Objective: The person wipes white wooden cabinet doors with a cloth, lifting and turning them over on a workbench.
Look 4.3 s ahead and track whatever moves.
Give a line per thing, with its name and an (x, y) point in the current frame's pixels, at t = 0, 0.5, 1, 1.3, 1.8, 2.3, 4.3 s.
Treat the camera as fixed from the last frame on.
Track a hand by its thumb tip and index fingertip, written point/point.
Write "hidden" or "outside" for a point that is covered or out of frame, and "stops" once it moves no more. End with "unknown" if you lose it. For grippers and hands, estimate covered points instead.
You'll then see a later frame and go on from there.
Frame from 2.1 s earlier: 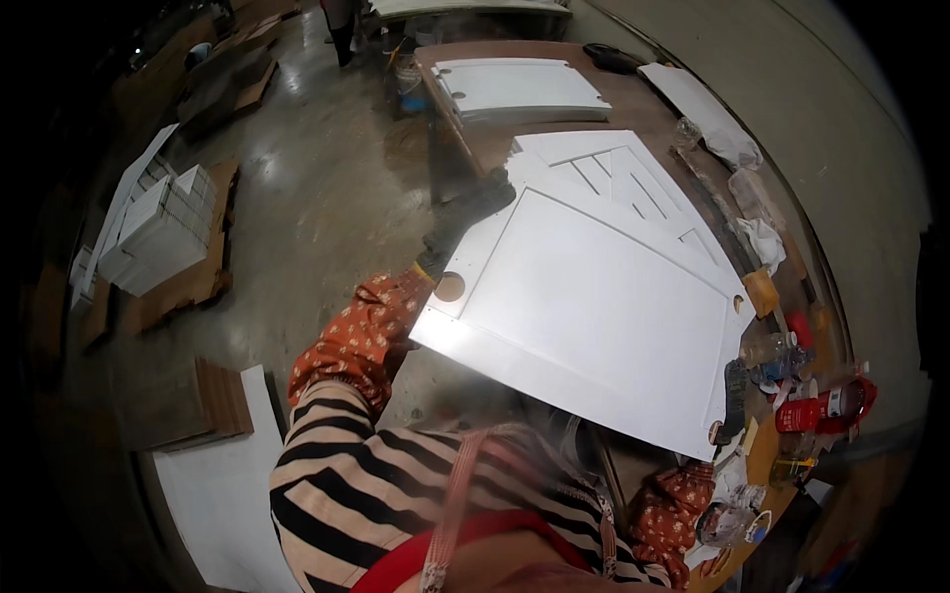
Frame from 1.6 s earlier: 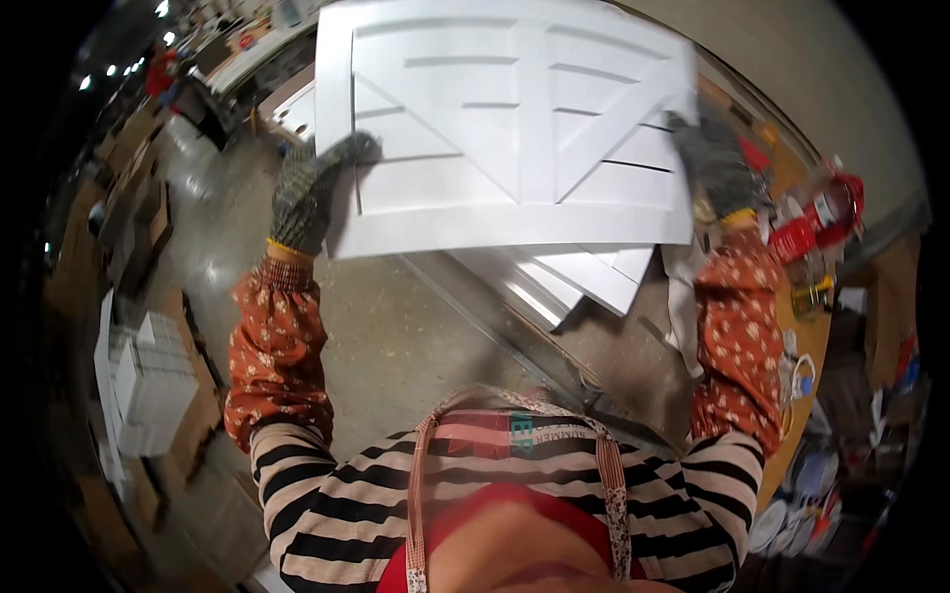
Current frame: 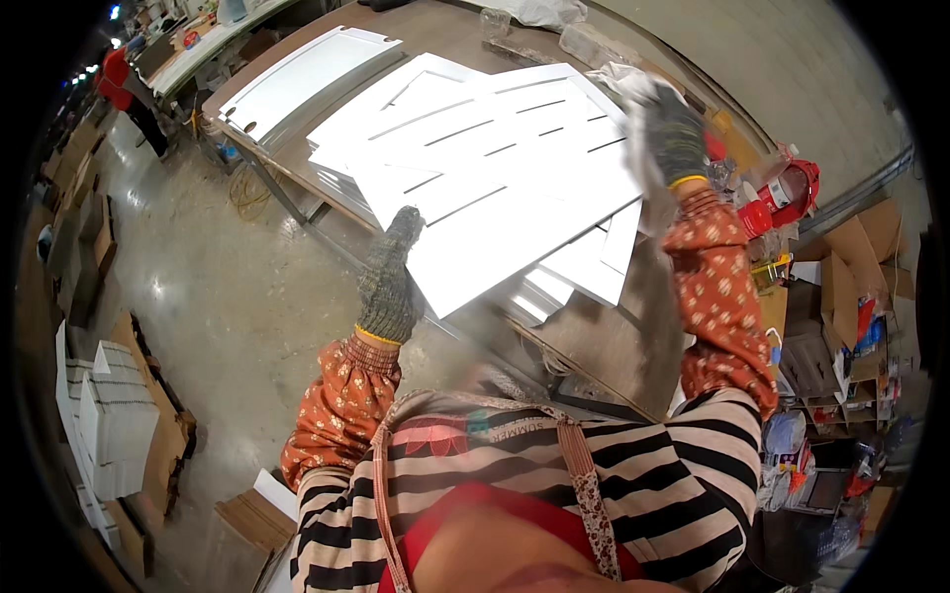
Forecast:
white cabinet door with diagonal braces: (497, 175) (468, 177) (491, 174) (500, 171) (490, 175) (475, 163) (478, 192)
white wiping cloth: (638, 126) (577, 80) (552, 205) (351, 283) (484, 182) (359, 271) (330, 211)
left hand: (386, 234)/(401, 211) (401, 238)/(416, 218) (443, 238)/(401, 210) (445, 257)/(407, 216) (464, 255)/(447, 198) (394, 261)/(364, 238) (344, 261)/(345, 238)
right hand: (609, 120)/(607, 105) (570, 95)/(572, 80) (542, 239)/(523, 207) (435, 317)/(412, 278) (523, 224)/(521, 181) (469, 234)/(447, 213) (476, 105)/(471, 82)

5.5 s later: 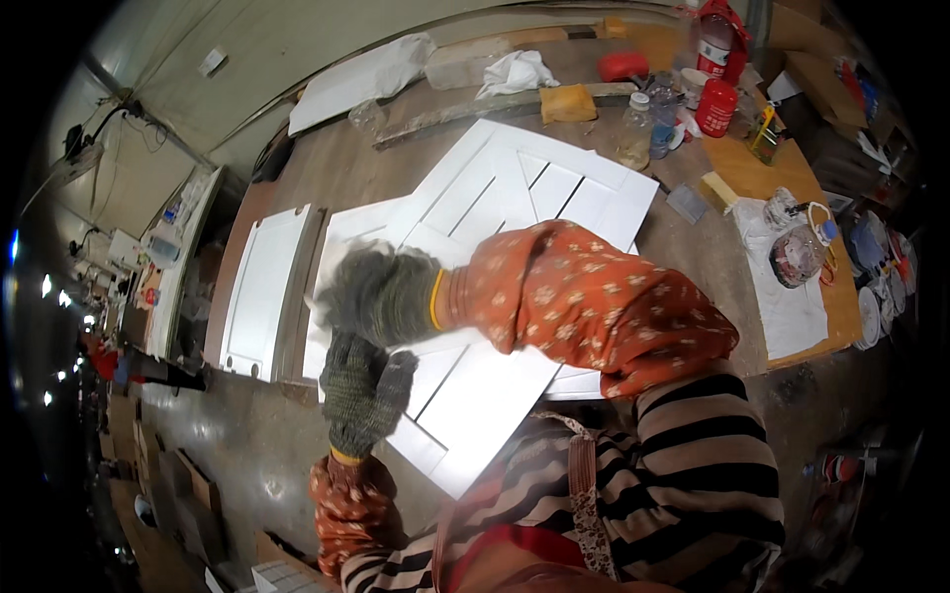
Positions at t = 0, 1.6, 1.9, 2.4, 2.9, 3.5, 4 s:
white cabinet door with diagonal braces: (497, 282) (506, 287) (506, 287) (512, 283) (516, 285) stops
white wiping cloth: (338, 274) (640, 166) (539, 163) (391, 176) stops
thin metal scraper blade: hidden (688, 313) (688, 313) hidden hidden (561, 273) (560, 273)
left hand: (374, 361)/(347, 320) (441, 220)/(407, 179) (487, 189)/(450, 124) (406, 205)/(404, 167) (444, 201)/(424, 172) stops
right hand: (351, 308)/(349, 287) (611, 203)/(589, 179) (589, 204)/(560, 159) (681, 389)/(677, 366) (704, 344)/(695, 319) (601, 298)/(582, 268) (582, 285)/(598, 278)

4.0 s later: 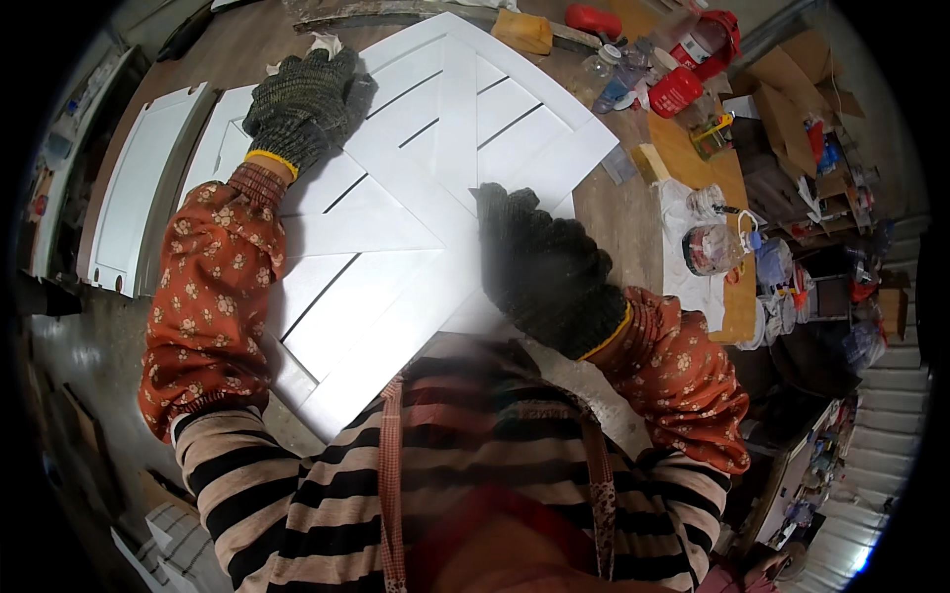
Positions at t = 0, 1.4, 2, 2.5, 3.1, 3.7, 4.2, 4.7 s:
white cabinet door with diagonal braces: (423, 205) (415, 205) (414, 177) (423, 203) (439, 202) (442, 210) (418, 223) (400, 217)
white wiping cloth: (316, 50) (325, 51) (331, 46) (328, 57) (347, 48) (356, 46) (342, 58) (344, 56)
gray sandpaper square: (619, 165) (619, 165) (607, 166) hidden hidden (481, 53) (511, 90) (541, 130)
thin metal scraper blade: (477, 194) (543, 155) (661, 244) stops
left hand: (367, 81)/(349, 51) (350, 87)/(345, 58) (376, 74)/(351, 50) (385, 87)/(360, 64) (393, 88)/(383, 58) (397, 91)/(389, 64) (392, 93)/(380, 77) (388, 93)/(381, 71)
right hand: (506, 212)/(527, 209) (543, 190)/(548, 167) (605, 159)/(617, 142) (532, 126)/(517, 89) (509, 73)/(492, 51) (490, 64)/(488, 41) (505, 87)/(506, 60) (549, 139)/(534, 104)

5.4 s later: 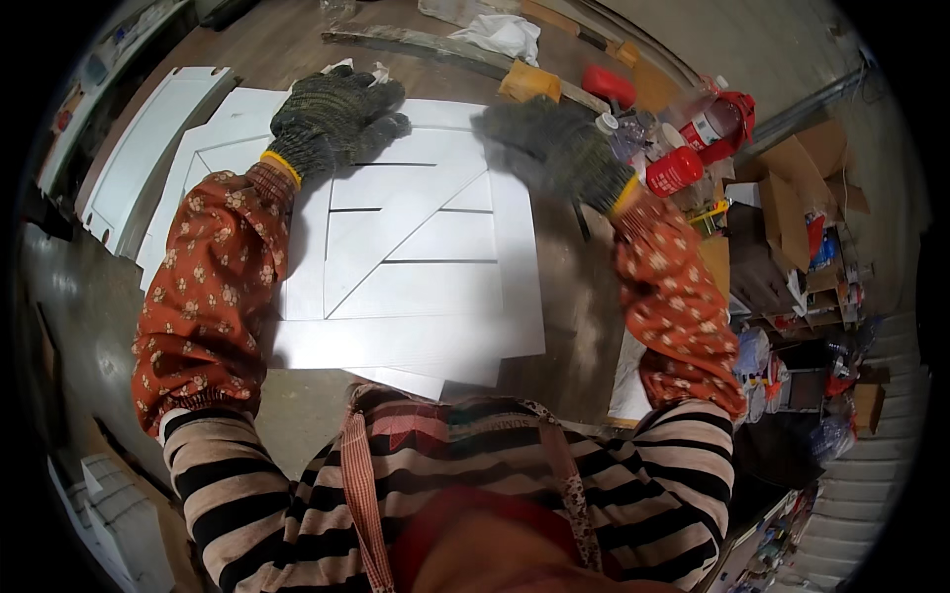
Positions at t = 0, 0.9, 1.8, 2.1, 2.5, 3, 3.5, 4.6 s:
white cabinet door with diagonal braces: (334, 237) (331, 235) (327, 229) (337, 225) (331, 226) (333, 228) (334, 241) (360, 262)
white wiping cloth: (356, 73) (368, 76) (364, 74) (373, 69) (368, 75) (376, 69) (340, 78) (338, 100)
gray sandpaper square: hidden hidden hidden hidden hidden (506, 117) (590, 197) (574, 196)
left hand: (390, 127)/(383, 90) (393, 120)/(384, 91) (384, 124)/(380, 89) (390, 125)/(392, 91) (380, 130)/(383, 94) (388, 127)/(391, 92) (397, 126)/(377, 108) (424, 138)/(406, 119)
right hand: (494, 168)/(478, 138) (493, 258)/(488, 234) (491, 281)/(497, 262) (504, 153)/(500, 140) (504, 259)/(503, 230) (495, 130)/(507, 117) (580, 227)/(583, 190) (609, 181)/(588, 163)

